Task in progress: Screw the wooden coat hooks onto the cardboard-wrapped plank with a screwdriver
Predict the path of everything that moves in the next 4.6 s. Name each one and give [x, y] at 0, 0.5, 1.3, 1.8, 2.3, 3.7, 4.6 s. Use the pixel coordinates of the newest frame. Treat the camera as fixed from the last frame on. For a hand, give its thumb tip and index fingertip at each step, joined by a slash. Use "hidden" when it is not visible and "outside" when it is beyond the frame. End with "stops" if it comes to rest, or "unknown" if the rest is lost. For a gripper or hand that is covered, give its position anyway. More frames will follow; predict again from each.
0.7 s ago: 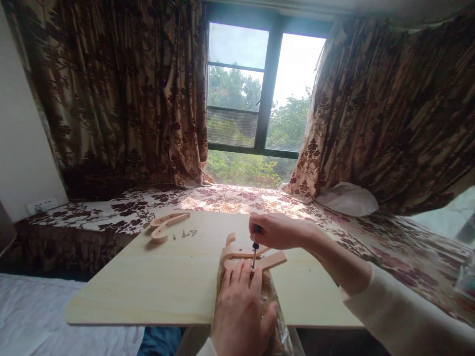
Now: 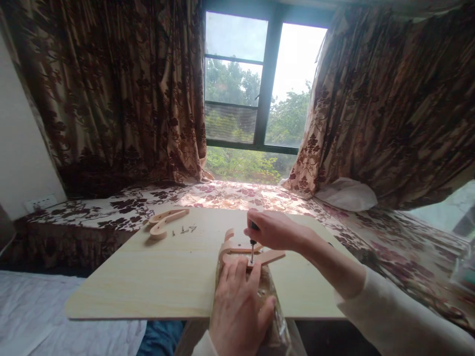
right hand: [246, 233]/[250, 228] [251, 233]/[254, 229] [250, 227]/[258, 231] [250, 229]/[254, 232] [253, 228]/[253, 230] stops

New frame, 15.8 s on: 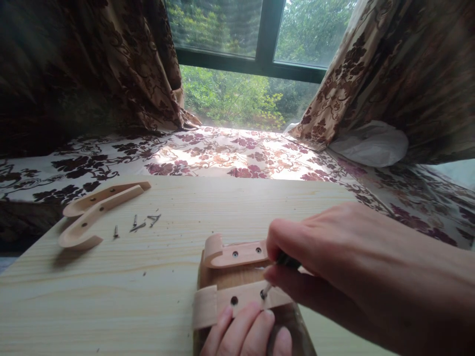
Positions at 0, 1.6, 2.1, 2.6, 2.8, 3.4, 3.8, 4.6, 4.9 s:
small black-handled screwdriver: [282, 264] hidden hidden [283, 284] [280, 276] [272, 208] [261, 211] [252, 217] [257, 210]

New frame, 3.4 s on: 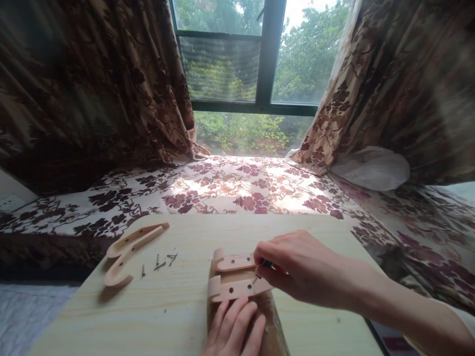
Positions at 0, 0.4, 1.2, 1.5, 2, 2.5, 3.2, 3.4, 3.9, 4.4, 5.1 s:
small black-handled screwdriver: [263, 265] [255, 265] [248, 272] [252, 265] [251, 267] [253, 267] [250, 274] [251, 268] stops
left hand: [255, 337]/[260, 316] [256, 334]/[265, 320] outside/[270, 317] outside/[270, 316] outside/[269, 317] outside/[271, 319] outside/[271, 318] outside/[271, 317] outside/[270, 318] [264, 340]/[270, 319] [263, 340]/[271, 319]
right hand: [264, 268]/[268, 273] [257, 268]/[261, 274] [250, 268]/[261, 276] [252, 264]/[261, 267] [252, 265]/[260, 269] [251, 265]/[259, 269] [249, 269]/[261, 277] [250, 264]/[261, 269] [251, 266]/[260, 269] [248, 268]/[255, 272] [253, 272]/[251, 274]

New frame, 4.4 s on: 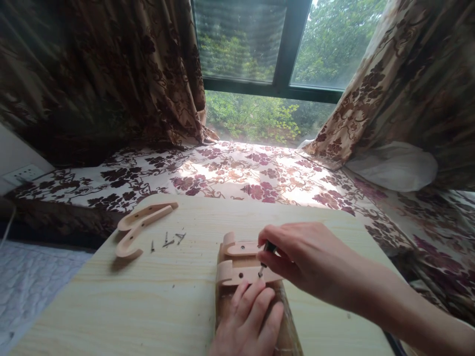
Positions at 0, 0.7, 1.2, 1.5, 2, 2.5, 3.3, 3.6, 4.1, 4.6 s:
left hand: [274, 327]/[280, 307] [274, 327]/[281, 308] outside/[281, 306] outside/[281, 306] outside/[281, 308] outside/[283, 307] [289, 352]/[282, 306] outside/[284, 308] stops
right hand: [264, 256]/[271, 260] [270, 260]/[267, 262] [273, 263]/[264, 261] [271, 255]/[272, 252] [268, 258]/[270, 257] [267, 257]/[270, 256] [267, 257]/[274, 266] [273, 266]/[273, 268] [269, 264]/[266, 266] [269, 262]/[270, 263]

